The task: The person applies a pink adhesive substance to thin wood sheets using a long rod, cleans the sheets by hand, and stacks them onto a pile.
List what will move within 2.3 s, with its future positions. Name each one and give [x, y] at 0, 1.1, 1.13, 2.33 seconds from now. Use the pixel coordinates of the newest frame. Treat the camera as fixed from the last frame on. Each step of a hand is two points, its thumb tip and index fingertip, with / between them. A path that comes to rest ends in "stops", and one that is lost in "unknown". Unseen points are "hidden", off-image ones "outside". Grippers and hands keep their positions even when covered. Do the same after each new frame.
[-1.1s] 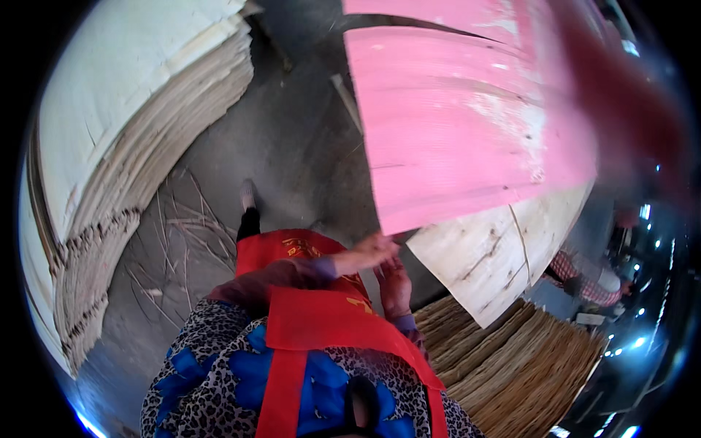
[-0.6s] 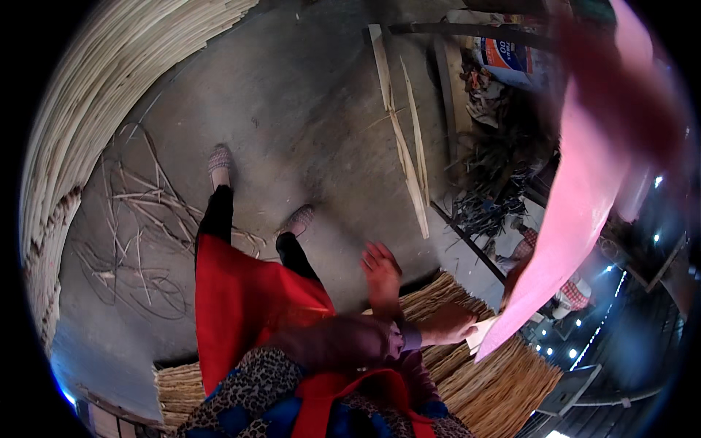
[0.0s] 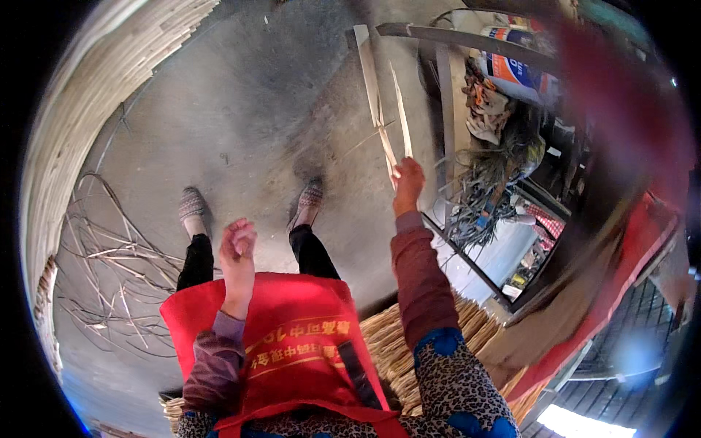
dirty work glove with orange cuff: [478, 94] [436, 114] [418, 114] [290, 193]
dirty work glove: [489, 120] [489, 120] [489, 120] [486, 95]
left hand: [254, 236]/[247, 224] [303, 197]/[306, 192] [308, 197]/[310, 191] [296, 190]/[291, 182]
right hand: [409, 164]/[406, 161] [480, 136]/[482, 130] [474, 138]/[475, 132] [480, 99]/[486, 98]

